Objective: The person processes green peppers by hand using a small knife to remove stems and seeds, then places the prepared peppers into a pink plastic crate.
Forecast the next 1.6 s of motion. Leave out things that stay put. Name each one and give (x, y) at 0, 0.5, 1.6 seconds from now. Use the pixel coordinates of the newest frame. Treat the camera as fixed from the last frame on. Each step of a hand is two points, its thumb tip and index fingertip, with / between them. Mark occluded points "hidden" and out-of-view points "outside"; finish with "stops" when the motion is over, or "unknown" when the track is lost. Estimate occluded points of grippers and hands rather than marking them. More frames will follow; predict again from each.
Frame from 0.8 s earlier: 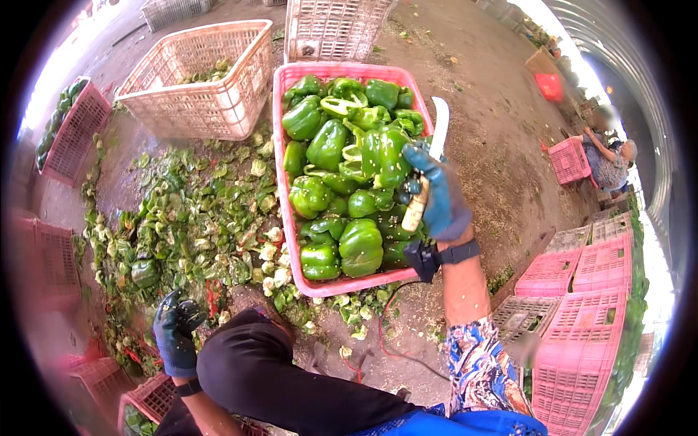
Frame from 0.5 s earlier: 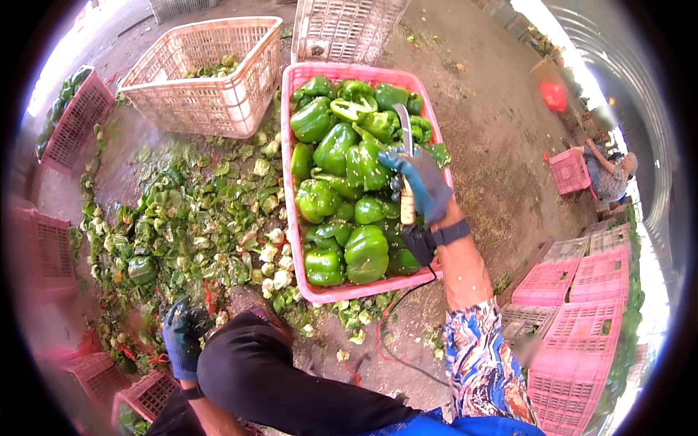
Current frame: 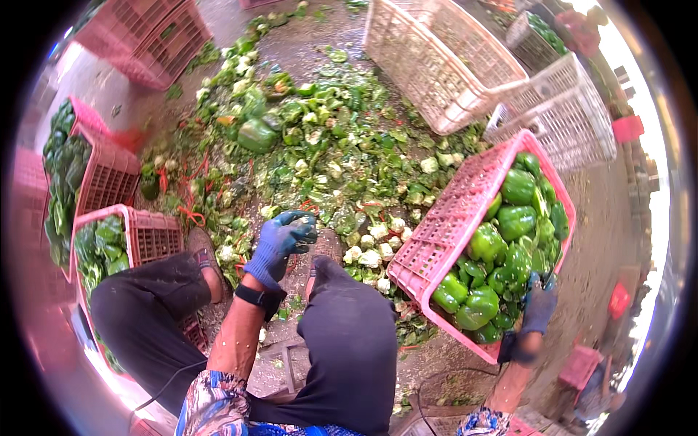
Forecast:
small knife with pale handle: (519, 254) (467, 204) (363, 215)
left hand: (302, 214)/(306, 211) (322, 232)/(320, 233) (241, 175)/(236, 168)
right hand: (531, 267)/(528, 271) (426, 208)/(424, 193) (341, 217)/(340, 217)

